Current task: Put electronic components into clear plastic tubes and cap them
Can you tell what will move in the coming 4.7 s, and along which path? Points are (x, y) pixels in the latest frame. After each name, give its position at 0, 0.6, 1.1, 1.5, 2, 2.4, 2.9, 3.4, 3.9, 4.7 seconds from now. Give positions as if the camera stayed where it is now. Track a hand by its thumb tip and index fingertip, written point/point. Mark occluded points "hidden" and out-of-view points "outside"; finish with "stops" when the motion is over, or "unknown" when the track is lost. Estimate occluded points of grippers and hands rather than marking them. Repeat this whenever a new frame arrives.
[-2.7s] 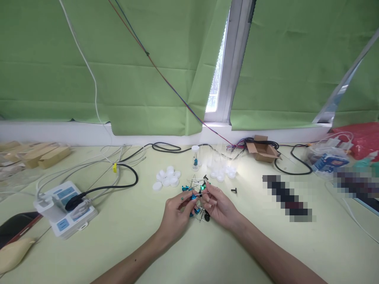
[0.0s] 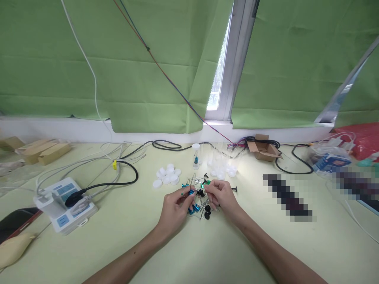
right hand: (204, 185)/(209, 194) (202, 183)/(209, 194) (204, 186)/(199, 184) (204, 186)/(201, 189) (205, 186)/(203, 191) (205, 186)/(205, 193) (204, 185)/(207, 193) (203, 183)/(209, 193) (203, 184)/(209, 193) (203, 186)/(200, 183)

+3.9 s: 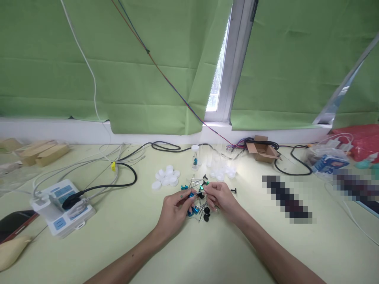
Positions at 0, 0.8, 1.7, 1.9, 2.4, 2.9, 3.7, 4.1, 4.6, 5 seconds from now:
left hand: (195, 197)/(199, 195) (194, 192)/(194, 191) (196, 194)/(196, 194) (196, 194)/(196, 194) (196, 196)/(197, 192) (194, 196)/(197, 192) (194, 196)/(197, 192) (193, 193)/(195, 188) (195, 196)/(197, 193) (195, 197)/(197, 193)
right hand: (203, 186)/(208, 194) (203, 187)/(199, 184) (204, 189)/(202, 195) (204, 189)/(204, 197) (203, 189)/(208, 200) (202, 188)/(208, 200) (201, 186)/(205, 197) (201, 185)/(206, 197) (201, 185)/(209, 196) (202, 185)/(210, 196)

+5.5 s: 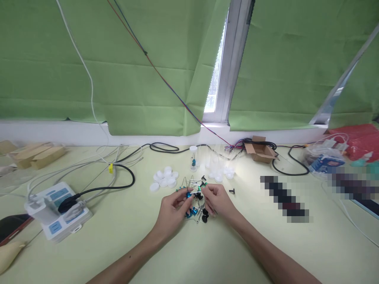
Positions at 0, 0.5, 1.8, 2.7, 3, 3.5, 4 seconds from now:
left hand: (194, 197)/(195, 191) (193, 198)/(194, 195) (191, 198)/(193, 195) (189, 195)/(190, 193) (188, 193)/(189, 191) (188, 191)/(186, 187) (189, 191)/(185, 188)
right hand: (199, 187)/(210, 198) (199, 186)/(209, 198) (199, 185)/(209, 199) (204, 183)/(205, 191) (207, 183)/(208, 191) (212, 184)/(213, 191) (210, 182)/(209, 187)

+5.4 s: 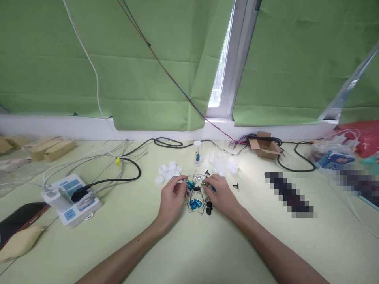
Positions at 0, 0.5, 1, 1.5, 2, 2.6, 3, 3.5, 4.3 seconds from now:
blue electronic component with wire leads: (189, 184) (191, 185) (191, 186) (194, 187) (197, 190) (197, 191) (197, 191) (198, 191) (193, 189)
small round black component: (209, 204) (209, 204) (209, 200) (204, 190) (202, 188) stops
left hand: (188, 181)/(189, 179) (190, 182)/(190, 179) (192, 183)/(192, 182) (195, 184)/(194, 182) (196, 187)/(195, 185) (196, 187)/(195, 186) (197, 188)/(197, 187) stops
right hand: (206, 186)/(202, 185) (207, 197)/(206, 201) (211, 201)/(210, 207) (205, 187)/(206, 190) (202, 186)/(203, 187) (197, 199)/(198, 190) (196, 198)/(199, 190) (196, 198)/(200, 188) (199, 195)/(198, 187)

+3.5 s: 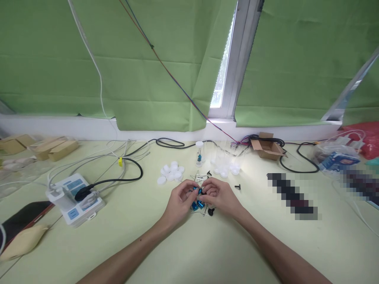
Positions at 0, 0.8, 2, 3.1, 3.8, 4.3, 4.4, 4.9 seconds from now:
blue electronic component with wire leads: (200, 192) (195, 189) stops
right hand: (198, 199)/(201, 189) (201, 195)/(200, 188) (202, 191)/(198, 194) (201, 190)/(202, 190) (202, 186)/(202, 186) stops

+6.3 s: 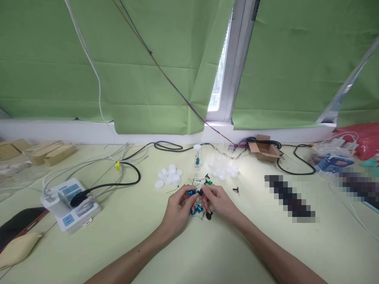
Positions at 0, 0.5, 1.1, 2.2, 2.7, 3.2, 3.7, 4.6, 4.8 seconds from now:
right hand: (202, 184)/(203, 200) (199, 190)/(200, 196) (199, 189)/(199, 190) (199, 189)/(200, 194) (199, 191)/(199, 192) (200, 186)/(203, 199) stops

